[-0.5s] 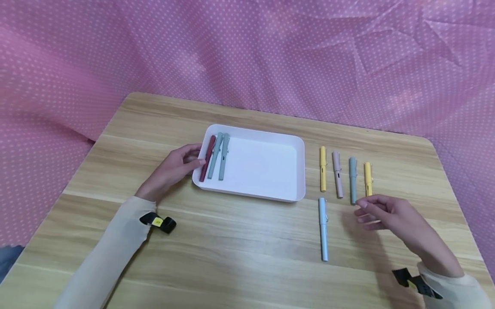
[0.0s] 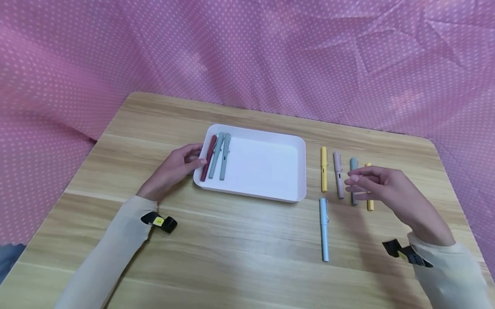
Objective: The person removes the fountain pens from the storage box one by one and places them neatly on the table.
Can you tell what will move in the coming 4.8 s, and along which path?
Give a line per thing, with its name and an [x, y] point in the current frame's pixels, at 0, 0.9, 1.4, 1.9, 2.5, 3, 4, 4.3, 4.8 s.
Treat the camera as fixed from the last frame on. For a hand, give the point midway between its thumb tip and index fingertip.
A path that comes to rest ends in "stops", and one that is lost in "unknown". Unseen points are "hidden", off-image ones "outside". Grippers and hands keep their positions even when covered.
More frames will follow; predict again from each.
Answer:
grey-green fountain pen: [225, 156] [225, 156] [225, 156] [225, 156] [224, 157] [227, 157] [233, 146] [242, 145] [266, 158]
right hand: [347, 176] [277, 148] [245, 148] [227, 157] [222, 157] [223, 157] [228, 150] [237, 150] [262, 160]

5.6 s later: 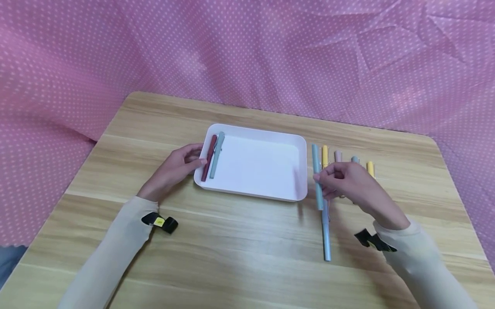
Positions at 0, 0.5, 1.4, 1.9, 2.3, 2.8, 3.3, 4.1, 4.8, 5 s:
grey-green fountain pen: [318, 178] [338, 201] [349, 231] [346, 235] [348, 234] [344, 236] stops
right hand: [312, 180] [333, 202] [343, 233] [341, 235] [341, 235] [348, 236] [369, 217] [316, 168] [260, 151] [247, 152]

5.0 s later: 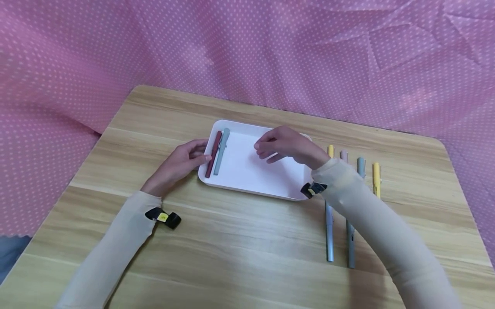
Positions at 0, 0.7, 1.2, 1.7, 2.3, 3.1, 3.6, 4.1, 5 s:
grey-green fountain pen: [222, 151] [222, 151] [222, 151] [222, 152] [224, 152] [238, 146] [260, 147] [291, 158] [355, 203]
right hand: [253, 149] [227, 153] [217, 153] [217, 154] [220, 155] [235, 150] [257, 151] [287, 163] [349, 207]

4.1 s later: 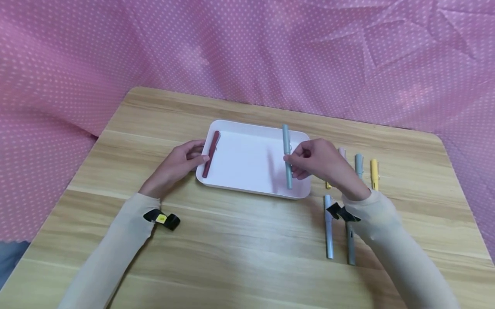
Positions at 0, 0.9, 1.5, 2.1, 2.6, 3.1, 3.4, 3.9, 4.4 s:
grey-green fountain pen: [288, 157] [352, 199] [372, 234] [368, 244] [368, 244] [362, 243] stops
right hand: [284, 162] [347, 204] [365, 238] [361, 246] [362, 245] [383, 228] [375, 204] [328, 170] [277, 150]

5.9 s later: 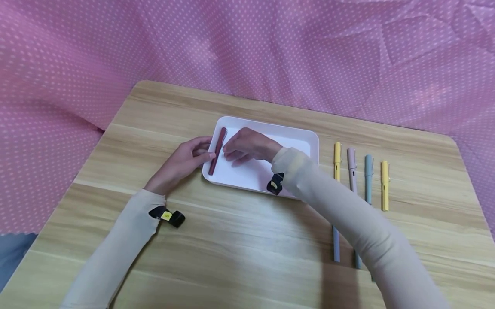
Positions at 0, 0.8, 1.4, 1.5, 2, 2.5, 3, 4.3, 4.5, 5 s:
dark red fountain pen: [217, 151] [217, 151] [216, 151] [216, 151] [220, 149] [228, 146] [244, 141] [313, 146] [329, 152] [364, 178]
right hand: [221, 152] [217, 152] [211, 152] [211, 153] [214, 153] [223, 150] [239, 146] [309, 151] [324, 157] [360, 182]

